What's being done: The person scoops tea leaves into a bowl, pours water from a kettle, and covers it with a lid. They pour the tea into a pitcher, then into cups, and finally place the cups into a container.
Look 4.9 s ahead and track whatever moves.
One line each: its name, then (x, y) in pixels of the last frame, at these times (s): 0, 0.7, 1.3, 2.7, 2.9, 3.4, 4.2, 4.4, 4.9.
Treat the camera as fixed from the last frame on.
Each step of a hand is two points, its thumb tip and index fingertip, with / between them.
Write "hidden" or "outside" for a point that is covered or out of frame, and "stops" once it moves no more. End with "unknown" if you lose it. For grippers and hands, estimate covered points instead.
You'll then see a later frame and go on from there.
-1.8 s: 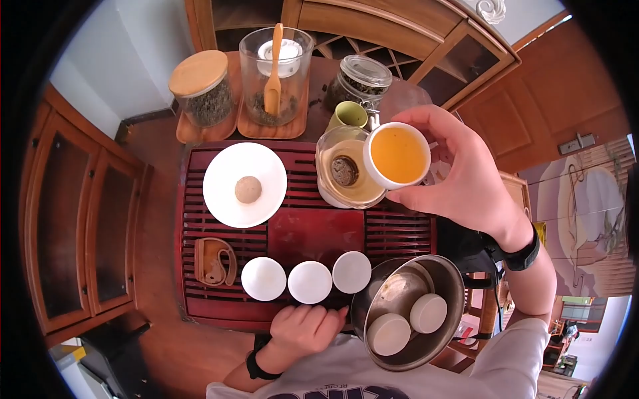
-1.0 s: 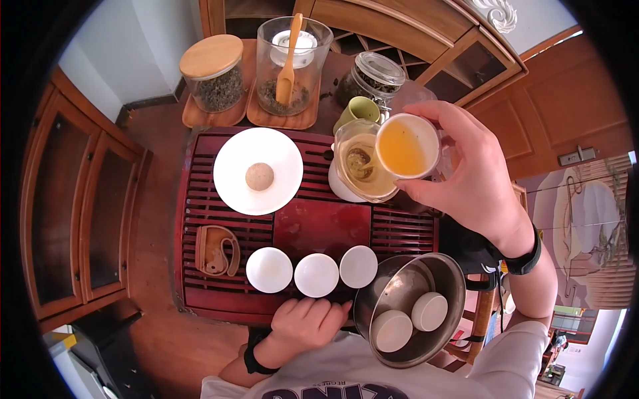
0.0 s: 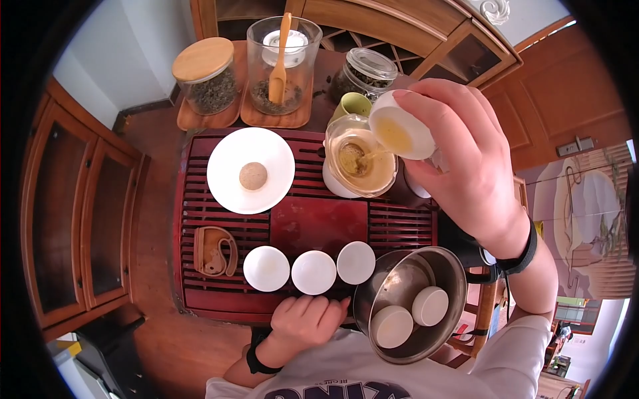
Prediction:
plain white teacup: (402, 125) (406, 130) (445, 282) (407, 278) (407, 278) (407, 278) (458, 263) (519, 168) (446, 56)
stainless steel basin: (411, 304) (411, 304) (411, 304) (411, 304) (411, 304) (409, 297) (450, 284) (507, 194) (458, 74)
right hand: (419, 146)/(403, 99) (417, 147)/(405, 119) (441, 311)/(451, 263) (456, 309)/(468, 277) (454, 315)/(471, 274) (439, 320)/(433, 290) (480, 313)/(465, 302) (531, 236)/(509, 236) (471, 88)/(459, 78)

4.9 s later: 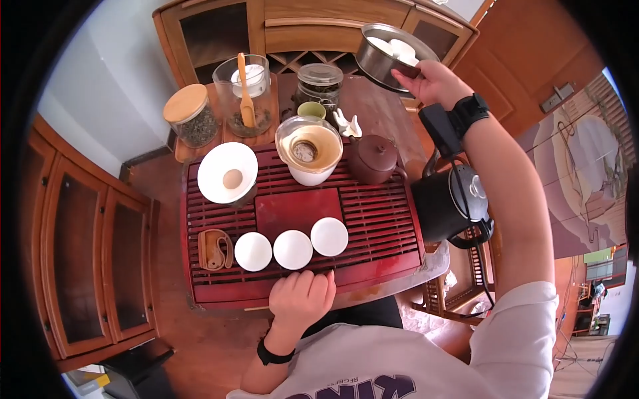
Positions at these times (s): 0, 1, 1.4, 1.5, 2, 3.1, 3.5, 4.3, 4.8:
plain white teacup: (380, 47) (381, 83) stops
stainless steel basin: (395, 58) (377, 90) (376, 90) (376, 89) (377, 95) stops
glass tea strainer: (309, 146) (309, 146) (309, 146) (309, 146) (309, 146) (325, 143) (319, 145) (314, 147) (311, 148)
left hand: (328, 273)/(316, 290) (327, 275)/(317, 288) (328, 275)/(317, 289) (327, 275)/(317, 290) (329, 273)/(317, 290) (272, 271)/(267, 293) stops
right hand: (410, 66)/(400, 62) (382, 96)/(377, 90) (381, 99)/(375, 98) (384, 100)/(379, 98) (323, 140)/(340, 73) (317, 170)/(322, 121) (307, 168)/(318, 125) (308, 197)/(351, 102) (295, 179)/(314, 118)

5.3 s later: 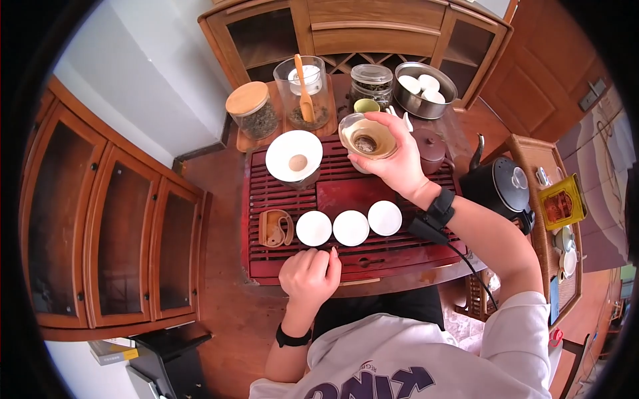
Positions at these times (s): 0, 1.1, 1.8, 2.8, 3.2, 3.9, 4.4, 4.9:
glass tea strainer: (367, 138) (374, 128) (312, 129) (304, 128) (300, 125) (296, 126) (290, 112) (296, 123)
left hand: (330, 250)/(322, 268) (301, 188)/(254, 138) (310, 180)/(276, 144) (311, 180)/(282, 153) (313, 182)/(282, 155) stops
right hand: (352, 158)/(368, 114) (361, 148)/(368, 114) (325, 158)/(300, 120) (327, 149)/(288, 122) (324, 148)/(283, 117) (322, 147)/(280, 117) (312, 138)/(276, 99) (318, 148)/(282, 110)

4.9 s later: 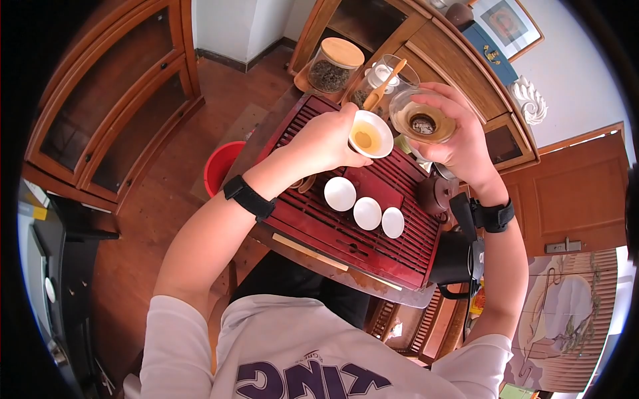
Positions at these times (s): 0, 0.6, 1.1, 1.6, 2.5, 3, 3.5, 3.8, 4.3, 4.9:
glass tea strainer: (422, 118) (414, 124) (411, 126) (424, 131) (407, 135) (409, 143) stops
left hand: (363, 162)/(357, 122) (363, 161)/(356, 121) (363, 162)/(357, 121) (365, 163)/(352, 127) (368, 164)/(362, 124) (369, 162)/(364, 123) (367, 162)/(363, 123) (365, 160)/(360, 121) (362, 159)/(358, 117) (359, 159)/(362, 108)
right hand: (412, 143)/(414, 99) (408, 150)/(405, 107) (407, 152)/(402, 110) (405, 145)/(415, 122) (389, 143)/(406, 123) (388, 156)/(422, 123) (413, 178)/(449, 147) (392, 235)/(406, 204) (384, 240)/(400, 203) (396, 265)/(423, 253)

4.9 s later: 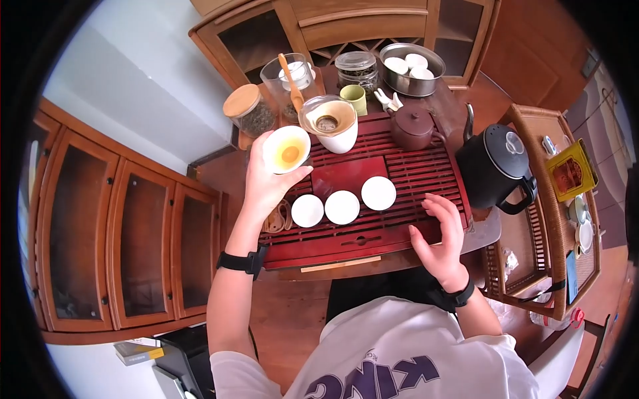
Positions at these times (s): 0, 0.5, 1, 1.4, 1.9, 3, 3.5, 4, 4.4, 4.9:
white conical tea bowl: (287, 150) (276, 153) (262, 185) (272, 198) (277, 206) (305, 194) (324, 187) (351, 181) (364, 180) (370, 175)
left hand: (305, 169)/(273, 132) (291, 168)/(266, 135) (279, 208)/(256, 162) (285, 225)/(265, 172) (286, 233)/(269, 178) (308, 226)/(296, 160) (322, 217)/(316, 151) (347, 212)/(344, 147) (353, 207)/(359, 146) (350, 202)/(365, 140)
right hand: (413, 228)/(427, 200) (415, 225)/(427, 198) (415, 226)/(424, 202) (415, 226)/(424, 204) (416, 226)/(422, 206) (416, 227)/(422, 208) (416, 226)/(422, 209) stops

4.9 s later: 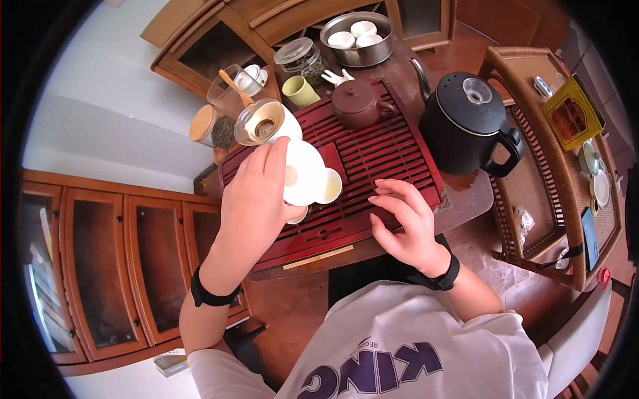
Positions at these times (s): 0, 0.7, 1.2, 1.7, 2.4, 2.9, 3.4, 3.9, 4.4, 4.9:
white conical tea bowl: (301, 174) (269, 166) (216, 168) (222, 175) stops
small patterned teacup with white interior: (329, 186) (329, 186) (329, 186) (329, 186) (329, 186) (330, 186) (339, 190) (336, 189) (307, 194) (296, 199)
left hand: (294, 202)/(284, 140) (278, 193)/(249, 137) (233, 174)/(211, 160) (242, 186)/(215, 165) (285, 236)/(240, 200) (282, 226)/(244, 200) (278, 222)/(229, 204) (286, 227)/(230, 217) (283, 227)/(232, 220) (283, 225)/(238, 219)
right hand: (376, 215)/(373, 199) (375, 216)/(372, 201) (377, 214)/(373, 203) (378, 211)/(372, 205) (369, 208)/(367, 174) (330, 206)/(332, 153) (332, 208)/(343, 160) (332, 209)/(339, 156) (311, 211)/(306, 150) (315, 210)/(271, 176)

